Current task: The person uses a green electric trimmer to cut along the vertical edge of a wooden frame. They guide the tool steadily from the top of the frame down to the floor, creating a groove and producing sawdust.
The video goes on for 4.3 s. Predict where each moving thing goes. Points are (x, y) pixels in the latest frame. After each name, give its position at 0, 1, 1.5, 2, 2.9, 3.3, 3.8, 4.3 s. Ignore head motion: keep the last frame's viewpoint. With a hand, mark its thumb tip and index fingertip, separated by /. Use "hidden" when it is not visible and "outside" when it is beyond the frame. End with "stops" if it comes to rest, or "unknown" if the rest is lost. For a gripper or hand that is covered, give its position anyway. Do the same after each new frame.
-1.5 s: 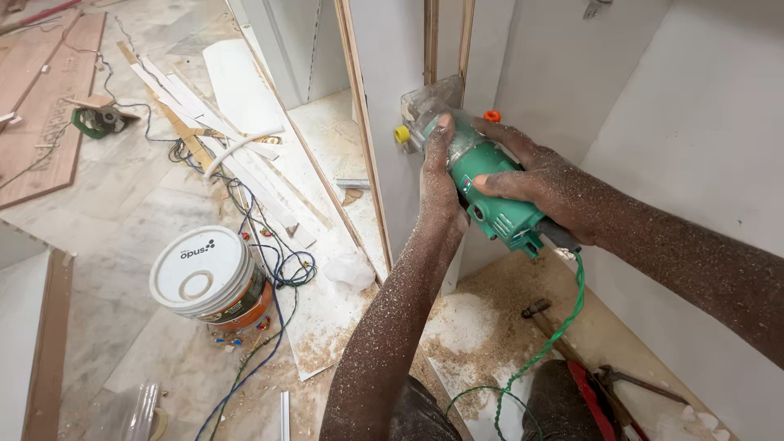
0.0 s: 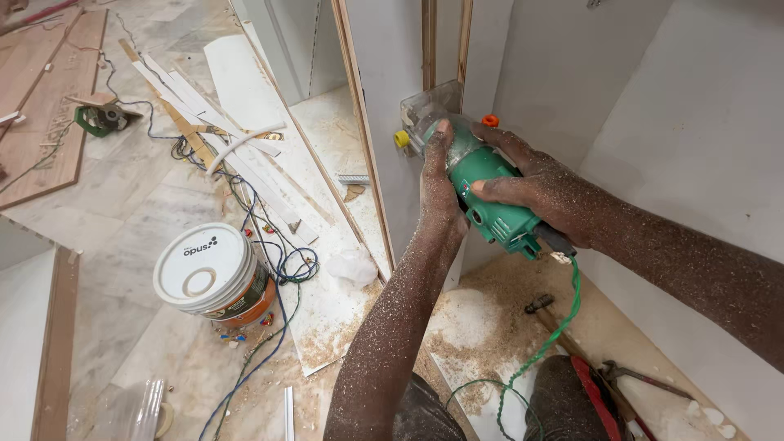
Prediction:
right hand: (470, 184)/(481, 129) (473, 186)/(479, 132) (473, 187)/(480, 131) (473, 190)/(481, 134) (474, 183)/(476, 140) (471, 185)/(473, 143) (468, 183)/(470, 142) (467, 181)/(471, 137)

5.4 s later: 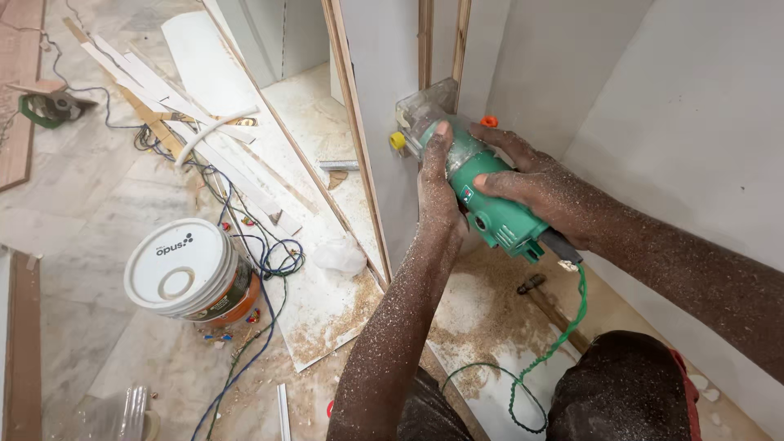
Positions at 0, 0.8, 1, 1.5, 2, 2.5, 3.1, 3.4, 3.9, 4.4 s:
green electric trimmer: (478, 176) (478, 181) (479, 181) (478, 183) (478, 184) (477, 186) (476, 192) stops
left hand: (437, 131)/(450, 132) (439, 137)/(450, 140) (440, 139)/(451, 141) (438, 138)/(451, 141) (443, 141)/(455, 141) (444, 142)/(455, 146) (440, 149)/(451, 150) (440, 150)/(453, 151) stops
right hand: (478, 180)/(476, 130) (478, 184)/(481, 137) (475, 182)/(473, 137) (474, 183)/(479, 139) (475, 186)/(477, 141) (474, 187)/(477, 143) (477, 196)/(480, 149) (475, 197)/(477, 148) (476, 200)/(473, 154) (475, 202)/(477, 157)

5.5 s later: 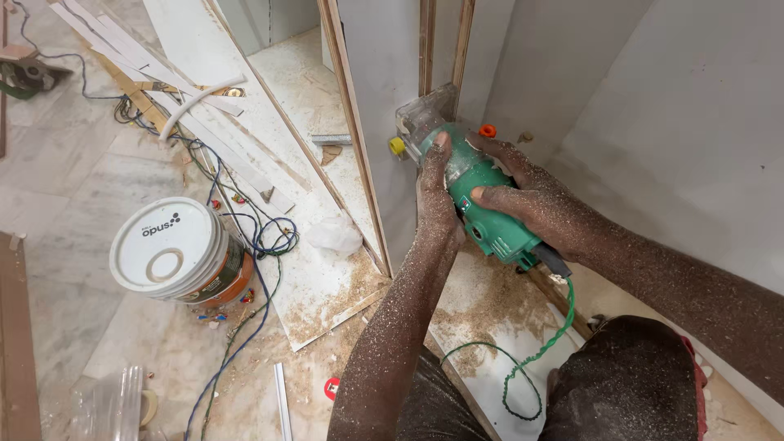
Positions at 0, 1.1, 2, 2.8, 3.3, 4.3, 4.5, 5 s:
green electric trimmer: (473, 184) (471, 189) (470, 192) (467, 195) (466, 198) stops
left hand: (439, 140)/(450, 138) (438, 145)/(450, 144) (437, 150)/(450, 150) (434, 153)/(448, 151) (433, 157)/(449, 154) (433, 162)/(445, 160) stops
right hand: (474, 192)/(476, 141) (473, 198)/(473, 148) (470, 201)/(472, 154) (467, 203)/(469, 155) (466, 207)/(468, 159) (465, 206)/(468, 163) stops

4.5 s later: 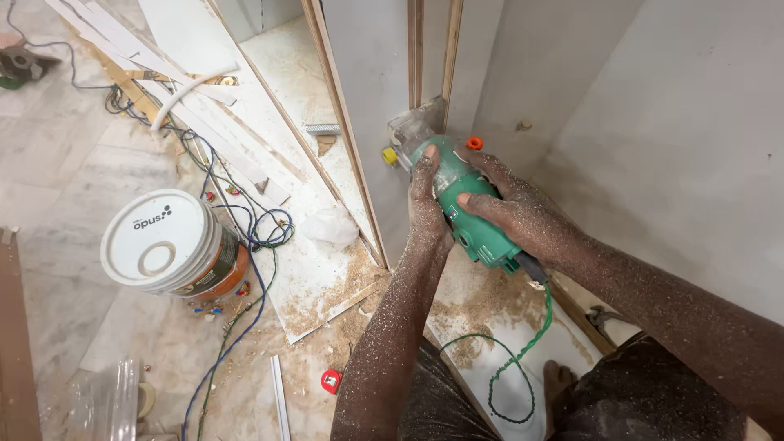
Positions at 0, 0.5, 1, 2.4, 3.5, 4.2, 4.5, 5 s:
left hand: (427, 152)/(439, 147) (429, 155)/(442, 152) (429, 158)/(443, 155) (429, 163)/(443, 161) (431, 169)/(440, 165) (430, 172)/(439, 173) (426, 168)/(441, 167) (429, 171)/(446, 172)
right hand: (463, 199)/(466, 154) (462, 201)/(467, 155) (463, 204)/(465, 160) (461, 209)/(465, 164) (463, 213)/(466, 168) stops

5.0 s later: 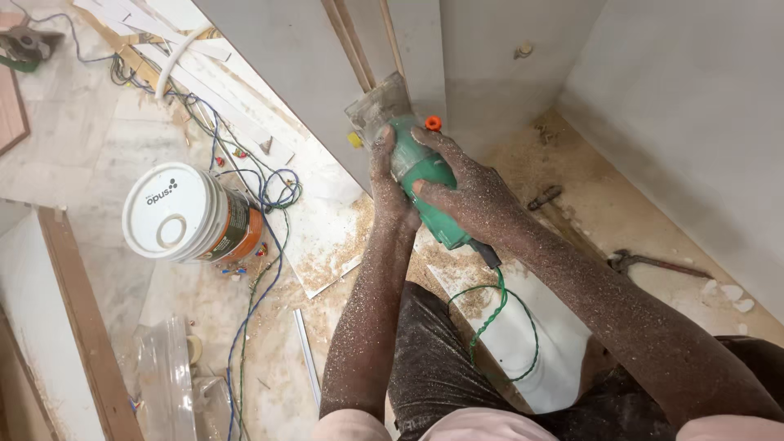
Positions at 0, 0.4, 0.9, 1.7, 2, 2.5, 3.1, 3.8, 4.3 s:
left hand: (384, 133)/(414, 126) (383, 137)/(413, 128) (386, 140)/(406, 131) (388, 141)/(415, 133) (387, 142)/(416, 133) (388, 143)/(415, 135) (388, 147)/(414, 140) stops
right hand: (415, 189)/(421, 132) (413, 191)/(420, 134) (413, 193)/(419, 137) (415, 194)/(420, 141) (415, 195)/(422, 143) (416, 196)/(422, 144) (415, 199)/(421, 145) stops

